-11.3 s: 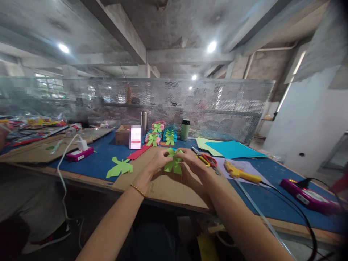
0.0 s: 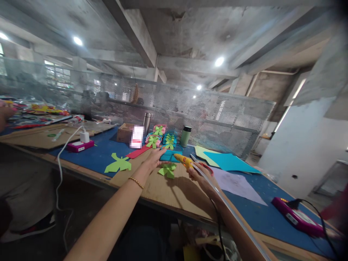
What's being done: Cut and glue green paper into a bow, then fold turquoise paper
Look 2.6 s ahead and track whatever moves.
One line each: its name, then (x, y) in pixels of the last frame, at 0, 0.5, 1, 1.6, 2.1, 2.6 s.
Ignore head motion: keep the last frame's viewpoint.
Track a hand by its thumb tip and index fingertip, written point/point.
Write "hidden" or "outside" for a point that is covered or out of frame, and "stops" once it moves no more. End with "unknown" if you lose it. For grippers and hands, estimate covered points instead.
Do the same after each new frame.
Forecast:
turquoise paper box: hidden (172, 156) (169, 156) (169, 152) (160, 145) (162, 145)
yellow hot glue gun: (185, 162) (214, 168) (243, 175) (241, 189) (246, 193) (246, 193)

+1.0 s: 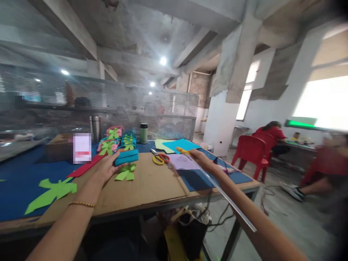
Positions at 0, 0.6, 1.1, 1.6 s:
turquoise paper box: (127, 157) (127, 152) (116, 147) (117, 147)
yellow hot glue gun: (184, 152) (186, 163) (189, 164) (189, 164)
left hand: (122, 152)/(123, 149) (119, 146)/(119, 146) (107, 145)/(107, 145) (109, 144)/(109, 145)

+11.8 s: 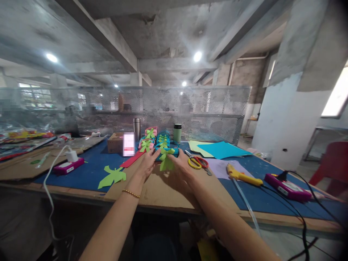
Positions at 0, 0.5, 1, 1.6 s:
left hand: (163, 150)/(163, 148) (162, 149)/(162, 148) (159, 147)/(159, 146) (156, 146)/(156, 145)
right hand: (169, 155)/(171, 150) (169, 153)/(170, 149) (180, 145)/(179, 146) (171, 153)/(172, 155)

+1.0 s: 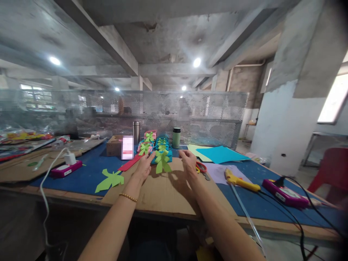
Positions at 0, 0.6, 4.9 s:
right hand: (178, 149)/(178, 150) (169, 157)/(170, 159) (164, 157)/(166, 152)

